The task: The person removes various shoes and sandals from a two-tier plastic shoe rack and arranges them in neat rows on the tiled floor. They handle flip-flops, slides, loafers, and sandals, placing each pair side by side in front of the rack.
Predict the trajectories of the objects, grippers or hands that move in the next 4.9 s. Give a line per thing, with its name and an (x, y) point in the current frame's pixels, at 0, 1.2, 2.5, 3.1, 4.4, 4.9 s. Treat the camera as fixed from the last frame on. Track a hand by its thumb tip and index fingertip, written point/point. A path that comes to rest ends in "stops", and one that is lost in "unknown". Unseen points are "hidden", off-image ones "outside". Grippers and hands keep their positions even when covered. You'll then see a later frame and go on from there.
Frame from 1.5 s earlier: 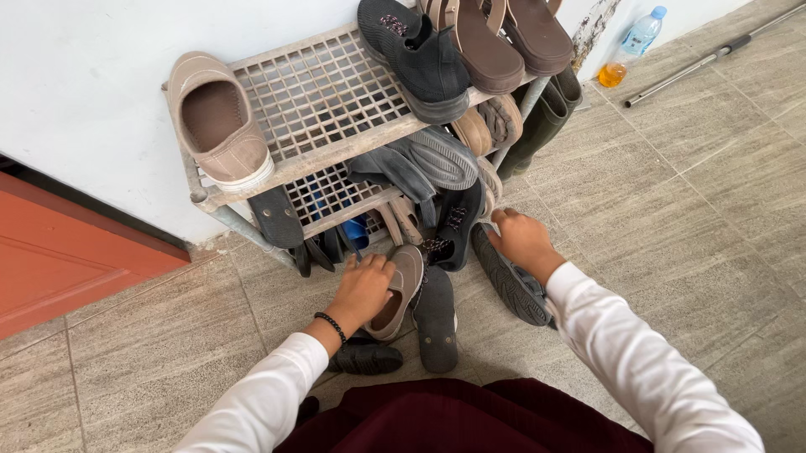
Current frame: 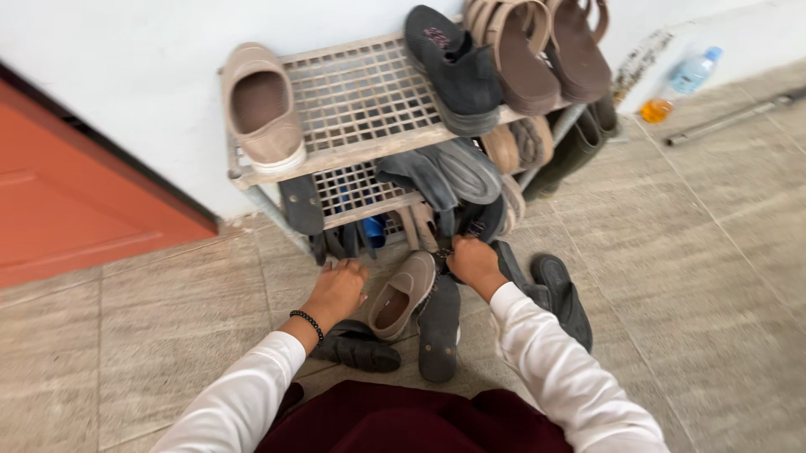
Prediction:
dark flip-flop with white strap: (301, 204) (301, 204) (388, 209) (413, 282) (370, 316) (254, 312)
left hand: (362, 298)/(361, 275) (284, 268)/(281, 252) (344, 298)/(348, 283) (400, 288)/(402, 280) (361, 312)/(354, 293) (258, 316)/(242, 305)
right hand: (454, 255)/(459, 249) (315, 248)/(334, 232) (440, 252)/(449, 253) (475, 328)/(483, 293) (476, 337)/(483, 328) (438, 317)/(445, 309)

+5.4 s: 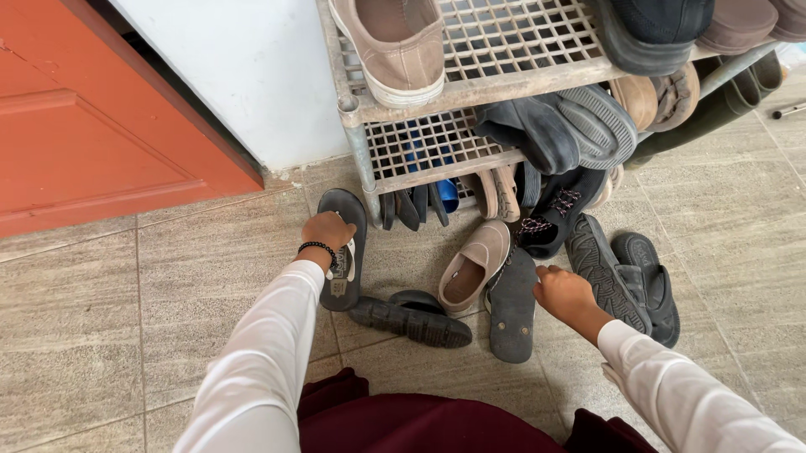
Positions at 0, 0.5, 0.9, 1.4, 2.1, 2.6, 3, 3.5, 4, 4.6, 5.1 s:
dark flip-flop with white strap: (341, 252) (340, 228) (327, 220) (337, 224) stops
dark flip-flop with white strap: (511, 306) (511, 306) (511, 306) (511, 306) (514, 298) (515, 300) (538, 320) (551, 294) (515, 274) (297, 301) (300, 265)
left hand: (353, 226)/(336, 232) (343, 207)/(316, 201) (358, 221)/(342, 203) (455, 282)/(424, 246) (534, 348)/(489, 302) (538, 351)/(489, 303) (550, 339)/(500, 307) (519, 289)/(531, 284) (502, 300)/(485, 262) (286, 321)/(300, 313) (279, 292)/(277, 291)
right hand: (539, 286)/(542, 275) (527, 295)/(530, 288) (527, 296)/(529, 288) (572, 307)/(577, 300) (597, 322)/(600, 312) (590, 323)/(592, 313) (594, 286)/(600, 279) (631, 266)/(636, 262) (604, 262)/(609, 256) (519, 264)/(522, 254) (539, 294)/(537, 282)

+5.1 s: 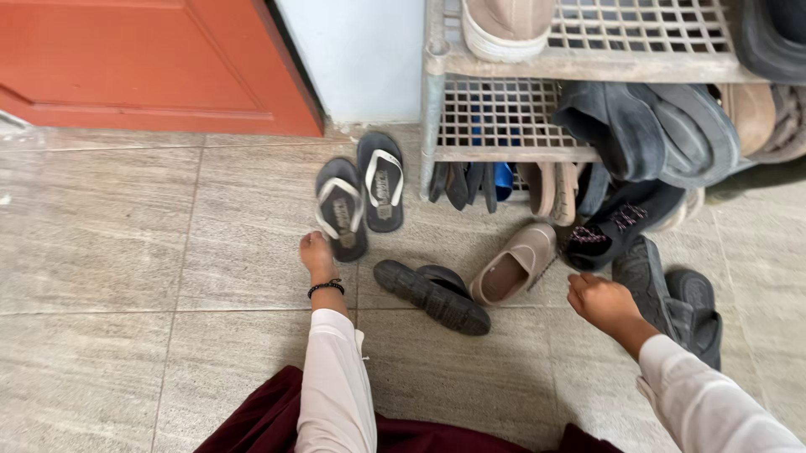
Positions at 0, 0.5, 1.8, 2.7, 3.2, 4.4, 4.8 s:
dark flip-flop with white strap: (380, 181) (380, 181) (380, 181) (388, 157) (393, 160) stops
dark flip-flop with white strap: (340, 209) (336, 201) (343, 182) (342, 152) (347, 156) stops
left hand: (316, 228)/(313, 227) (379, 233)/(363, 225) (387, 189)/(363, 169) (381, 176)/(365, 152) (386, 184)/(372, 163) (444, 272)/(443, 250) (429, 276)/(435, 264)
right hand: (571, 292)/(572, 280) (618, 317)/(621, 308) (531, 276)/(537, 271) (528, 282)/(535, 274) (526, 279)/(531, 273) (530, 280)/(537, 271) (541, 278)/(547, 270)

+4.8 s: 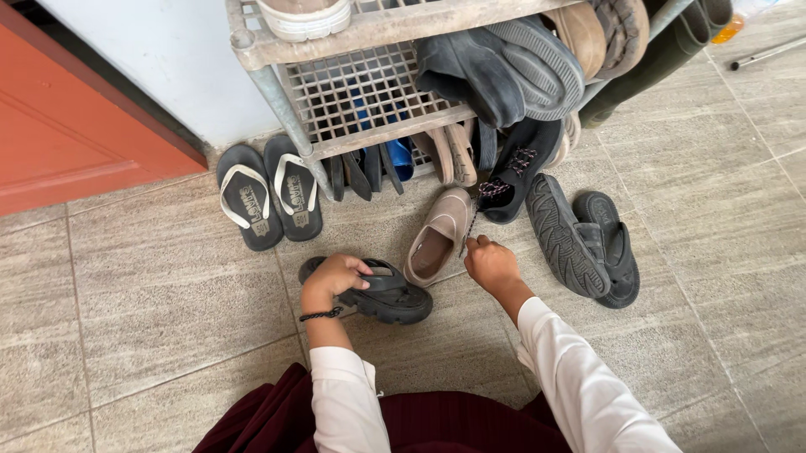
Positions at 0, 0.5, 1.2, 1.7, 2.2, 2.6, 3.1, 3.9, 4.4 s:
black thick-soled flip-flop: (369, 291) (380, 224) (384, 205) (457, 194) (486, 215) (494, 232) (403, 270) (331, 311) (329, 302)
left hand: (366, 287)/(370, 273) (356, 223)/(358, 210) (361, 204)/(359, 192) (433, 195)/(434, 186) (489, 207)/(481, 195) (514, 235)/(504, 213) (395, 269)/(371, 251) (313, 309)/(304, 298) (311, 297)/(301, 287)
right hand: (469, 255)/(472, 246) (472, 251)/(477, 245) (477, 184)/(476, 176) (522, 238)/(519, 227) (498, 268)/(504, 245) (507, 276)/(518, 255) (430, 302)/(431, 278) (424, 277)/(433, 282) (443, 282)/(453, 288)

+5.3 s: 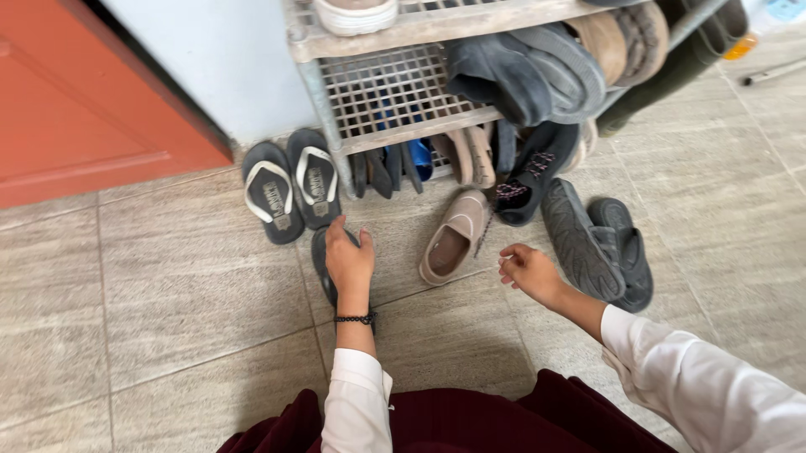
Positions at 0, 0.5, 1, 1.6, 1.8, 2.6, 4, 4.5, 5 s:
black thick-soled flip-flop: (623, 252) (623, 251) (614, 255) (609, 251) (618, 257) (592, 229) (418, 239) (285, 279) (296, 294)
left hand: (363, 231)/(341, 218) (457, 226)/(449, 212) (501, 250)/(495, 236) (462, 254)/(456, 240) (442, 257)/(436, 244) (458, 247)/(454, 233) (404, 257)/(401, 250) (277, 264)/(268, 268) (304, 277)/(296, 282)
right hand: (504, 263)/(501, 257) (627, 249)/(634, 240) (631, 271)/(631, 264) (621, 256)/(640, 251) (641, 249)/(644, 251) (612, 203)/(625, 197) (467, 187)/(471, 176) (471, 201)/(476, 191) (474, 218)/(477, 204)

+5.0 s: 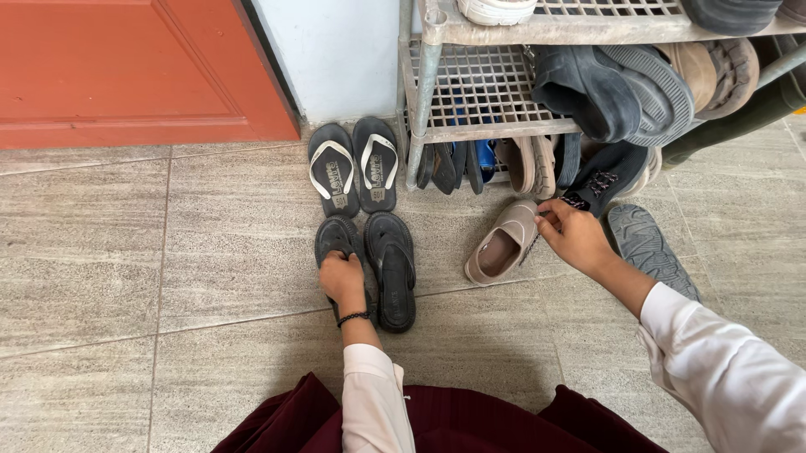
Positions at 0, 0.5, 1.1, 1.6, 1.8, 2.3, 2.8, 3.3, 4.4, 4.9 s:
black thick-soled flip-flop: (390, 271) (390, 271) (398, 268) (331, 243) (290, 223) (278, 214) (278, 216) (279, 201) (296, 185) (296, 185)
black thick-soled flip-flop: (343, 271) (337, 272) (348, 271) (281, 260) (240, 242) (231, 230) (228, 230) (232, 208) (254, 187) (254, 187)
left hand: (353, 255)/(345, 259) (363, 255)/(354, 256) (384, 259)/(367, 255) (310, 251)/(295, 254) (271, 229)/(257, 231) (305, 253)/(249, 268) (308, 259)/(227, 272) (303, 248)/(227, 251) (397, 228)/(347, 217) (455, 222)/(449, 228)
right hand: (539, 221)/(542, 209) (532, 228)/(535, 215) (531, 236)/(535, 223) (513, 237)/(515, 222) (510, 249)/(512, 235) (501, 253)/(503, 240) (501, 264)/(504, 251) (503, 275)/(506, 263) (556, 284)/(556, 271) (558, 263)/(560, 254)

